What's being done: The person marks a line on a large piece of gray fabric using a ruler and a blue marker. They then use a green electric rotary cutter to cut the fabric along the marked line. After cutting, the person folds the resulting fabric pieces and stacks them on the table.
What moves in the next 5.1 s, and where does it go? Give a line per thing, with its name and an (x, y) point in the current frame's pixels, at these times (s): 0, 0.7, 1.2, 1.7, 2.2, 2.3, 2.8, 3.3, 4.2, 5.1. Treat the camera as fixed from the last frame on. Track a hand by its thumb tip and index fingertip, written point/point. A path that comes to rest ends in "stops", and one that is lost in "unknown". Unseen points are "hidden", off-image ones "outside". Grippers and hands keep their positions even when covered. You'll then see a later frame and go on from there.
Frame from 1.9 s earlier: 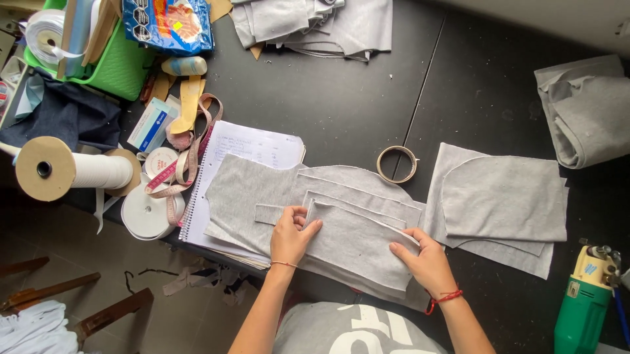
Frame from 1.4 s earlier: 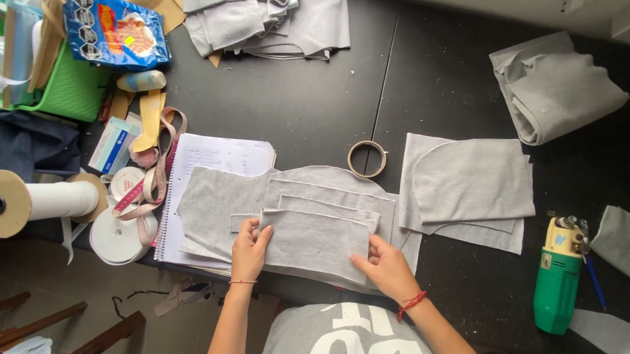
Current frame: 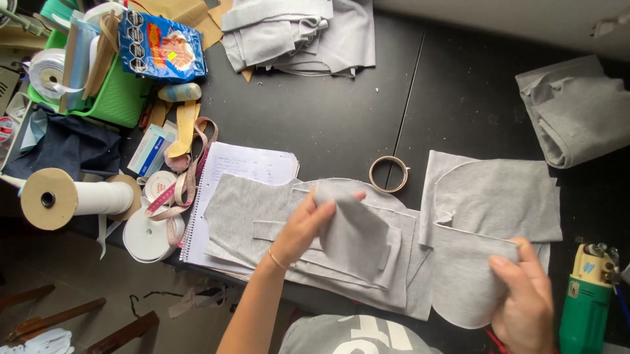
small gray fabric scrap: (352, 231) (310, 94) (296, 107) stops
gray hood-shaped fabric piece: (497, 199) (497, 199) (497, 199) (496, 194) (361, 211) (336, 224) (318, 241) (318, 241) hidden hidden
large gray fabric panel: (438, 177) (438, 177) (438, 177) (438, 177) (438, 177) (438, 177) (481, 206) (378, 225) (325, 236) (399, 255)
stack of cut gray fabric pieces: (310, 241) (310, 241) (310, 241) (310, 241) (310, 241) (310, 241) (310, 241) (310, 241) (310, 241) (385, 257)
left hand: (333, 200)/(345, 189) (303, 80)/(305, 68) (304, 145)/(295, 127) (459, 220)/(463, 217) (296, 203)/(308, 200) (273, 237)/(283, 232) (346, 253)/(357, 253) (376, 330)/(376, 254) (187, 239)/(193, 231) (410, 315)/(410, 287)
right hand: (494, 259)/(494, 257) (486, 262)/(492, 261) (501, 233)/(506, 238) (510, 247)/(517, 229) (457, 259)/(439, 249) (413, 277)/(399, 269) (521, 232)/(534, 253) (355, 285)/(365, 272) (454, 267)/(454, 275) (627, 320)/outside

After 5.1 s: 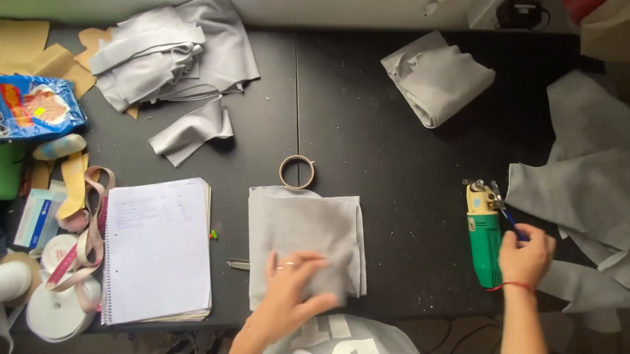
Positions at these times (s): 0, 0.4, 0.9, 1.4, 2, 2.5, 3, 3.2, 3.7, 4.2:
masking tape roll: (296, 172) (296, 172) (296, 172) (298, 170) (369, 237) (376, 249) (382, 250) (366, 234) (326, 227) (261, 185)
blue pen with white cap: (512, 222) (543, 209) (453, 276) (413, 198) (472, 229) (463, 217) (465, 221) (453, 246) (392, 266) (433, 204)
stack of cut gray fabric pieces: (306, 248) (310, 246) (388, 177) (385, 204) (394, 189) stops
left hand: (324, 293)/(323, 267) (277, 247)/(267, 243) (412, 233)/(375, 197) (330, 195)/(322, 190) (368, 234)/(360, 246) (378, 251)/(366, 264) (376, 255)/(365, 265) (365, 245)/(352, 255) (347, 229)/(351, 216) (279, 190)/(283, 171)
right hand: (511, 235)/(518, 227) (530, 228)/(530, 233) (421, 225)/(417, 195) (403, 184)/(408, 170) (391, 212)/(404, 221) (396, 211)/(403, 236) (401, 212)/(409, 238) (408, 216)/(401, 214) (367, 221)/(366, 228) (421, 194)/(425, 196)

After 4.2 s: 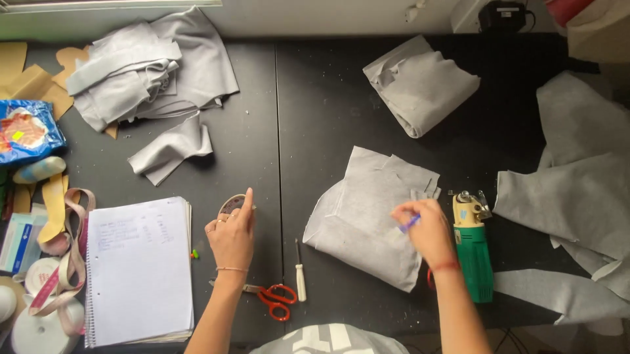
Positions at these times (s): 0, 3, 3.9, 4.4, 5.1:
blue pen with white cap: (411, 222) (416, 202) stops
folded bundle of gray fabric panels: (202, 64) outside (333, 249) (331, 237) (285, 266)
left hand: (248, 217)/(251, 198) outside (265, 230)/(273, 219) (357, 258)/(350, 254) (143, 331)/(157, 322)
right hand: (392, 217)/(397, 219) (355, 201)/(357, 186) (421, 256)/(397, 238) (406, 261)/(420, 243) (380, 245)/(403, 233)

